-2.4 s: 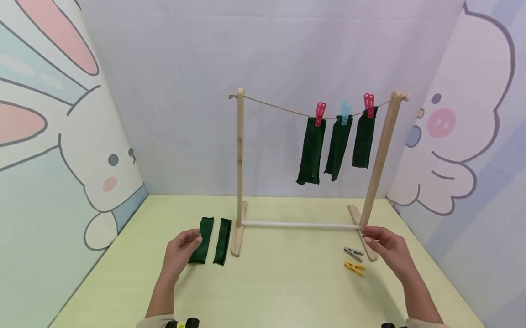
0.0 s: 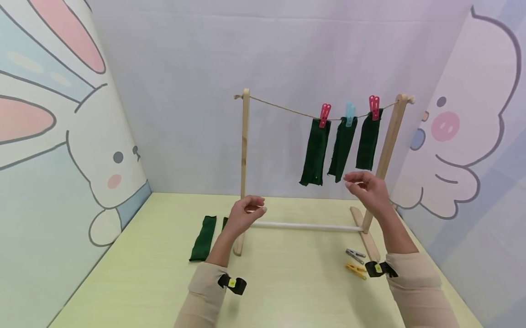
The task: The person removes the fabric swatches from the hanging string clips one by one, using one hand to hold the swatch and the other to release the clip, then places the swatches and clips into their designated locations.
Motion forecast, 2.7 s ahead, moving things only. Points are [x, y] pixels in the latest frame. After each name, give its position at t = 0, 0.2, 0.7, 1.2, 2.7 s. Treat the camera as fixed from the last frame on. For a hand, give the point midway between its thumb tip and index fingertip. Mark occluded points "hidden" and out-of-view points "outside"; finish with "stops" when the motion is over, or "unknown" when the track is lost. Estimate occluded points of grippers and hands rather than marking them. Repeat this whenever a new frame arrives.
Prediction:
left hand: [264, 207] [269, 205] [281, 198] [289, 189] [305, 169]
right hand: [349, 181] [350, 174] [351, 158] [348, 138] [333, 107]

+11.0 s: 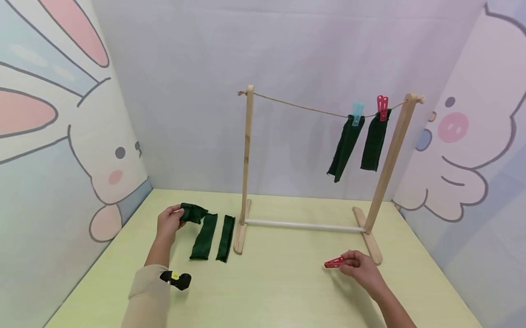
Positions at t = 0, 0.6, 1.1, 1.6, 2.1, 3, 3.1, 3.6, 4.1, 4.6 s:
dark green fabric swatch: [193, 213] [185, 227] [179, 235] [181, 240] [178, 245] [189, 243] stops
red clothespin: [334, 262] [336, 268] [337, 272] [341, 278] stops
left hand: [179, 209] [171, 234] [163, 250] [172, 250] [162, 255] [177, 236] [183, 235] [203, 226] [220, 220] [244, 219]
right hand: [343, 267] [346, 275] [350, 282] [355, 288] [355, 289] [364, 271] [366, 267] [374, 247] [381, 227] [384, 209]

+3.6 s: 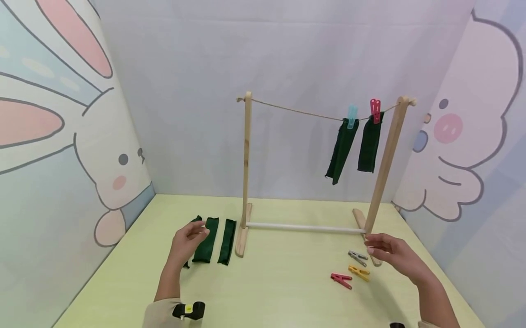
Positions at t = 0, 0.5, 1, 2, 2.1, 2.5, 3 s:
left hand: [205, 229] [220, 223] [244, 221] [283, 208] [287, 206] [299, 195] [316, 183]
right hand: [372, 247] [378, 227] [381, 209] [382, 165] [383, 160] [382, 142] [374, 123]

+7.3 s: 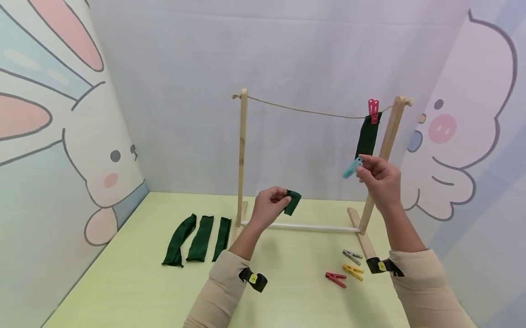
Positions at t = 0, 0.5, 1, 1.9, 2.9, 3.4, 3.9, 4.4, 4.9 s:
dark green fabric swatch: [292, 201] [271, 205] [251, 206] [209, 208] [179, 209] [170, 217] [166, 232] [164, 237] [163, 237]
light blue clothespin: [353, 168] [350, 190] [343, 209] [331, 233] [321, 267] [322, 283] [323, 289] stops
left hand: [290, 198] [267, 200] [245, 204] [201, 207] [168, 206] [157, 217] [146, 243] [140, 253] [137, 254]
right hand: [363, 161] [360, 185] [353, 207] [340, 239] [330, 273] [331, 290] [336, 298] [337, 300] [342, 298]

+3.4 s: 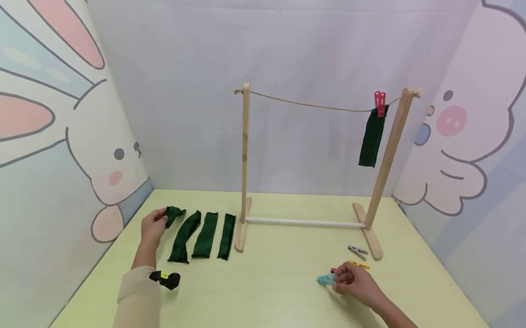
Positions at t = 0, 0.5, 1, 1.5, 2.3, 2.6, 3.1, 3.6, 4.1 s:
dark green fabric swatch: [173, 215] [170, 230] [167, 235] stops
left hand: [161, 215] [151, 241] [145, 250] [142, 252] [177, 233] [191, 225] [211, 215] [238, 211] [266, 209]
right hand: [337, 287] [342, 295] [342, 297] [347, 295] [360, 263] [367, 255] [373, 235] [381, 214] [388, 194]

